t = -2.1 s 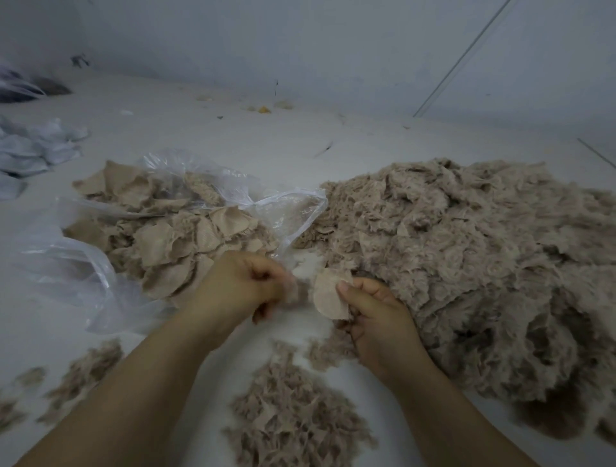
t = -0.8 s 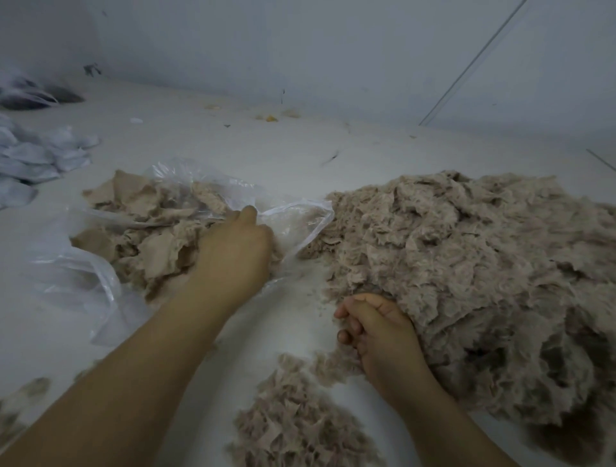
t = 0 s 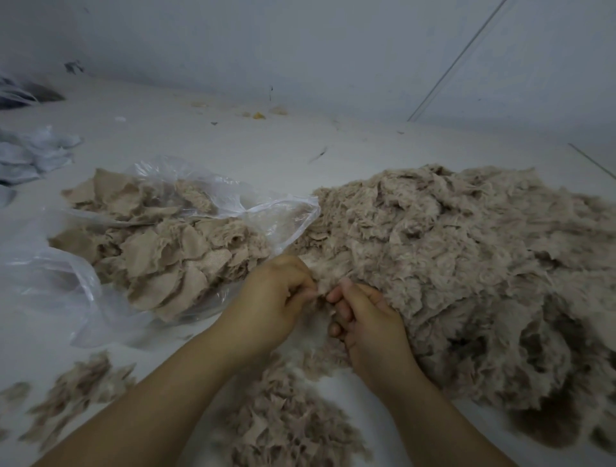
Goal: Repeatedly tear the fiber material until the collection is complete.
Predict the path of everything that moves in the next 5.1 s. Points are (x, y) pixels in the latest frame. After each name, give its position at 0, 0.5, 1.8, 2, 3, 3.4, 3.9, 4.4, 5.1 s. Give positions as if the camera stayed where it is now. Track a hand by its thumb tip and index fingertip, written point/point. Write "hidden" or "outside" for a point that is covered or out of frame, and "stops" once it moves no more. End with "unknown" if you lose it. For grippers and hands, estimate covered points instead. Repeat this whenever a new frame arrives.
beige fiber piece: (327, 279) (323, 294) (333, 289) (328, 320) (327, 307) (316, 307) (315, 313) (321, 293) (326, 296)
left hand: (308, 289)/(311, 296) (320, 276)/(309, 266) (321, 273)/(321, 274) (353, 277)/(345, 283) (323, 292)/(324, 289) (312, 269)/(311, 290) (324, 270)/(322, 287) (295, 369)/(297, 360) (301, 273)/(300, 306)
right hand: (341, 278)/(328, 301) (332, 291)/(337, 307) (326, 296)/(326, 309) (323, 296)/(307, 292) (329, 283)/(319, 303) (326, 284)/(315, 304) (325, 290)/(316, 307) (337, 281)/(331, 297) (331, 284)/(321, 292)

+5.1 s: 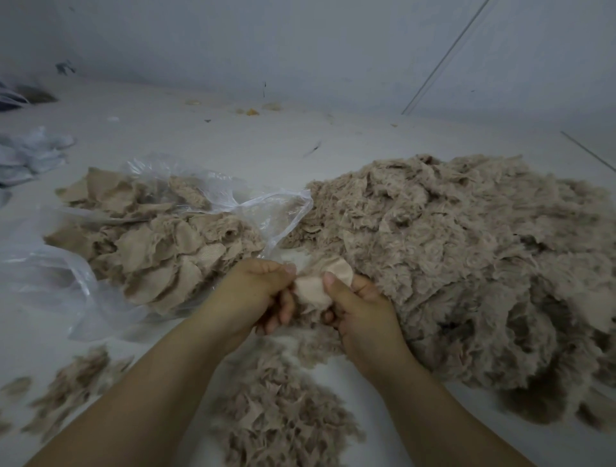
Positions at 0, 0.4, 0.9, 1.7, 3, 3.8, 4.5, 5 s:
beige fiber piece: (319, 286) (323, 279) (325, 280) (324, 281) (226, 232) stops
beige fiber piece: hidden hidden hidden hidden (306, 282) (313, 293) (311, 298) (325, 284)
left hand: (293, 265)/(292, 296) (324, 305)/(316, 320) (323, 316)/(291, 318) (291, 288)/(289, 285) (307, 284)/(286, 289) (309, 266)/(323, 241) (308, 282)/(310, 277) (269, 247)/(279, 257)
right hand: (323, 275)/(315, 283) (323, 274)/(318, 294) (328, 269)/(322, 296) (326, 271)/(337, 298) (321, 274)/(309, 294) (323, 278)/(315, 291) (321, 274)/(309, 288) (329, 278)/(317, 281)

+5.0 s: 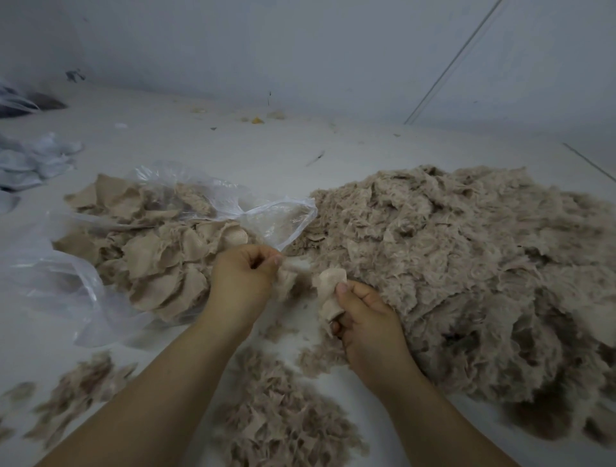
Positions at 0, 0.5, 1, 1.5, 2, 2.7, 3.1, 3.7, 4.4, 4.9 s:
beige fiber piece: (329, 293) (324, 299) (326, 291) (320, 296) (317, 300) (311, 305) (247, 246) hidden hidden hidden
beige fiber piece: hidden hidden hidden hidden hidden hidden hidden (295, 296) (310, 272) (312, 297)
left hand: (274, 254)/(284, 265) (316, 266)/(306, 294) (329, 319)/(315, 333) (321, 306)/(302, 309) (295, 302)/(301, 293) (315, 282)/(306, 289) (235, 227)/(234, 236) (302, 282)/(285, 277) (309, 279)/(312, 290) (316, 302)/(318, 309)
right hand: (334, 286)/(321, 289) (330, 285)/(314, 294) (336, 282)/(320, 303) (324, 286)/(316, 310) (321, 297)/(321, 301) (319, 287)/(307, 307) (329, 286)/(324, 314) (320, 307)/(311, 300) (322, 292)/(316, 280) (324, 290)/(318, 281)

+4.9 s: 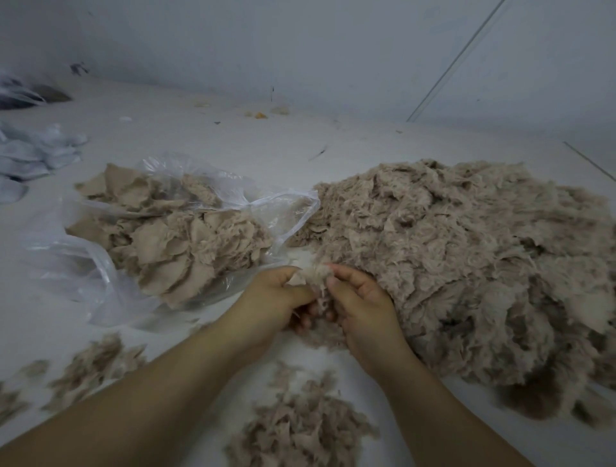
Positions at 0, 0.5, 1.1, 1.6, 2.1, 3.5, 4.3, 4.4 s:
beige fiber piece: (315, 283) (324, 279) (323, 284) (325, 294) (301, 260) (213, 237) stops
beige fiber piece: hidden hidden hidden hidden hidden (317, 263) (321, 276) (318, 285)
left hand: (318, 288)/(320, 295) (318, 267)/(319, 284) (299, 356)/(291, 365) (322, 297)/(310, 309) (282, 251)/(273, 266) (300, 254)/(295, 282) (321, 289)/(321, 292) (309, 279)/(317, 297)
right hand: (326, 278)/(320, 269) (328, 275)/(323, 290) (328, 274)/(325, 293) (339, 269)/(319, 283) (333, 271)/(327, 298) (327, 276)/(317, 283) (323, 285)/(321, 286) (323, 285)/(321, 286)

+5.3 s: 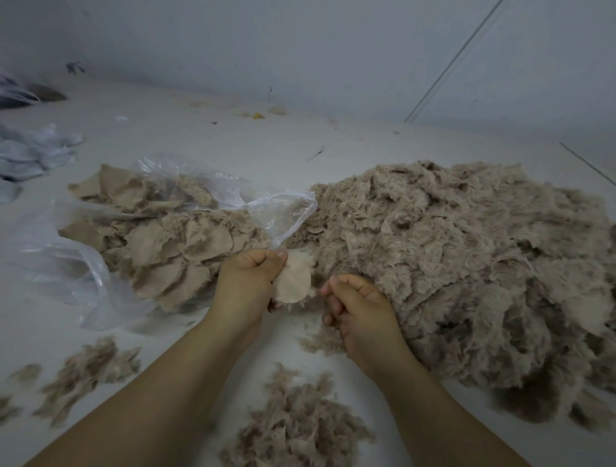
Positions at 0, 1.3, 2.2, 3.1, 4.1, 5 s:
beige fiber piece: (294, 279) (204, 239) stops
beige fiber piece: hidden hidden hidden (328, 311) (322, 290) (319, 292)
left hand: (281, 248)/(291, 269) (329, 274)/(326, 265) (303, 255)/(309, 261) (333, 340)/(321, 321) (316, 261)/(319, 266) (296, 259)/(297, 263)
right hand: (330, 275)/(320, 294) (335, 270)/(326, 307) (346, 266)/(327, 276) (351, 261)/(328, 275) (317, 280)/(310, 287) (324, 280)/(323, 290)

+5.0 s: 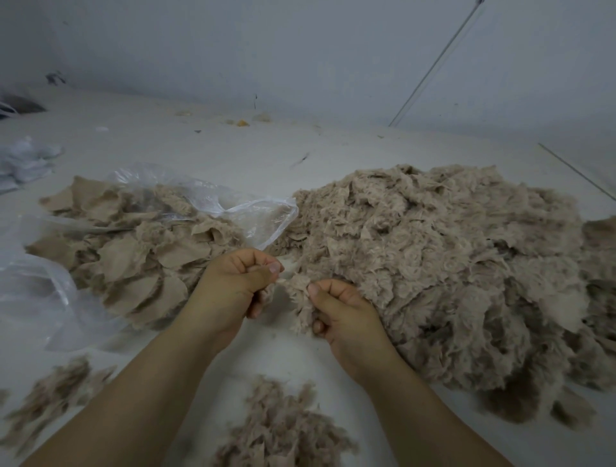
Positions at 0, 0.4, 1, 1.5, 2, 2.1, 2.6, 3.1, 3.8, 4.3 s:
beige fiber piece: (300, 300) (301, 299) (316, 307) (316, 307) (306, 301) (308, 305) (309, 301) (315, 287) (306, 300) (307, 298)
left hand: (276, 268)/(277, 272) (266, 270)/(267, 275) (310, 277)/(308, 286) (306, 351)/(289, 373) (291, 260)/(291, 300) (313, 284)/(300, 318) (309, 307)/(306, 320) (312, 289)/(304, 312) (295, 319)/(279, 312) (302, 309)/(285, 329)
right hand: (306, 288)/(304, 298) (311, 287)/(309, 296) (312, 272)/(294, 300) (313, 277)/(295, 294) (312, 281)/(300, 305) (312, 278)/(301, 307) (311, 284)/(306, 297) (306, 291)/(306, 296) (309, 284)/(309, 295) (306, 284)/(305, 286)

